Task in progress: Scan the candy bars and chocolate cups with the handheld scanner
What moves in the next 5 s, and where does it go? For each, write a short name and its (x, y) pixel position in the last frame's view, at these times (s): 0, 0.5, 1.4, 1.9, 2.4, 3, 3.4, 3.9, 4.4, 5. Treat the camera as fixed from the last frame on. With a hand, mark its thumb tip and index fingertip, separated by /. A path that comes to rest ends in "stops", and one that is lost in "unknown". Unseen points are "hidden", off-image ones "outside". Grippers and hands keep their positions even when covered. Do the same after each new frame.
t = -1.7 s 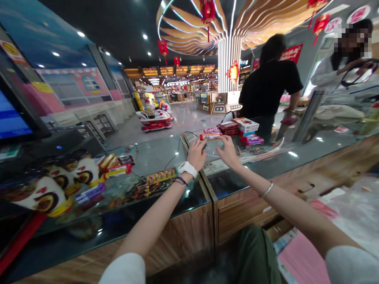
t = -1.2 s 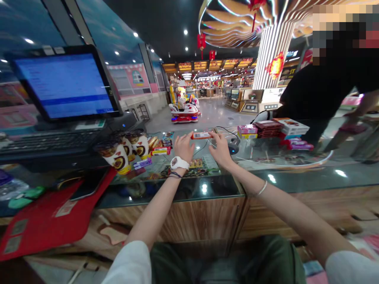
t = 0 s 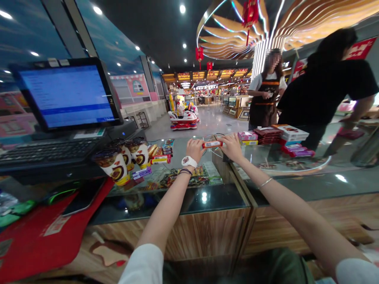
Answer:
red candy stick pack: (212, 144) (209, 144) (207, 145) (205, 147) (204, 148) (205, 147) (206, 146) (207, 146) (205, 144) (171, 150)
dark handheld barcode scanner: (227, 155) (232, 154) (228, 140) (222, 148) (222, 149) (224, 147) (231, 155) stops
left hand: (206, 148)/(206, 144) (202, 148)/(202, 145) (200, 149)/(200, 146) (199, 150)/(199, 147) (198, 150)/(198, 148) (200, 150)/(199, 148) (200, 150)/(199, 147) (200, 150)/(200, 147) (199, 149)/(198, 145) (163, 156)/(163, 148)
right hand: (219, 144)/(216, 141) (240, 152)/(228, 146) (230, 149)/(226, 139) (227, 155)/(224, 148) (227, 155)/(224, 147) (227, 155)/(221, 145) (237, 157)/(227, 154) (240, 154)/(228, 151) (218, 150)/(210, 140) (181, 162)/(174, 152)

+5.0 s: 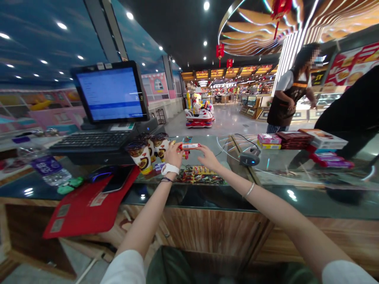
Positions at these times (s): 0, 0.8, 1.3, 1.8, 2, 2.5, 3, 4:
red candy stick pack: (189, 146) (178, 161) (179, 160) (179, 160) (179, 155) stops
left hand: (182, 151)/(183, 144) (170, 167)/(173, 164) (171, 167)/(174, 160) (172, 168)/(176, 160) (178, 166)/(181, 157) (215, 168)/(218, 156) (264, 172)/(270, 160) (319, 163)/(323, 152)
right hand: (199, 158)/(192, 148) (185, 174)/(179, 165) unknown

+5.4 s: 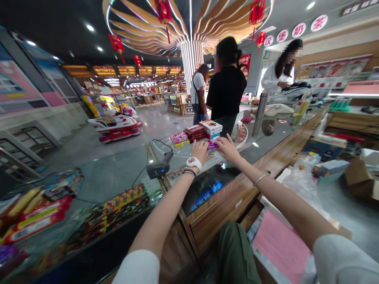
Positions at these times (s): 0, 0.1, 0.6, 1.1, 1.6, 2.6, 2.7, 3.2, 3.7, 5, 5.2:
dark handheld barcode scanner: (159, 167) (159, 167) (159, 167) (159, 167) (159, 167) (159, 167) (159, 167) (167, 169) (166, 170) (150, 169) (151, 169)
purple candy stick pack: (213, 145) (208, 145) (173, 154) (135, 164) (140, 165) (141, 166) (140, 167) (139, 167) (136, 167) (130, 171) (129, 171)
left hand: (207, 151)/(210, 145) (202, 151)/(205, 145) (167, 159)/(170, 153) (128, 172)/(129, 166) (127, 175)/(128, 168) (129, 176)/(129, 169) (128, 176)/(129, 169) (126, 176)/(128, 170) (124, 176)/(125, 171) (122, 179)/(121, 173) (122, 179)/(122, 173)
right hand: (216, 148)/(212, 144) (212, 148)/(208, 144) (177, 157)/(173, 152) (138, 167)/(133, 163) (149, 165)/(143, 161) (148, 169)/(141, 161) (147, 170)/(140, 160) (179, 162)/(165, 158) (174, 168)/(161, 169) (157, 175)/(154, 168) (157, 175)/(154, 168)

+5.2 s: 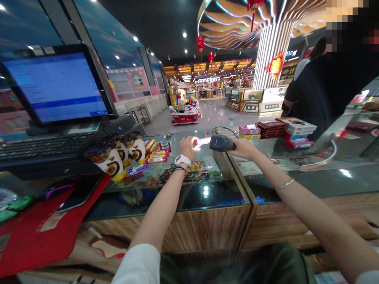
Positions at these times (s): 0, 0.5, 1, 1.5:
dark handheld barcode scanner: (222, 144) (222, 144) (232, 147) (234, 150)
right hand: (227, 151)/(224, 145) (227, 152)/(223, 142) (237, 149)/(227, 146) (239, 152)/(229, 149)

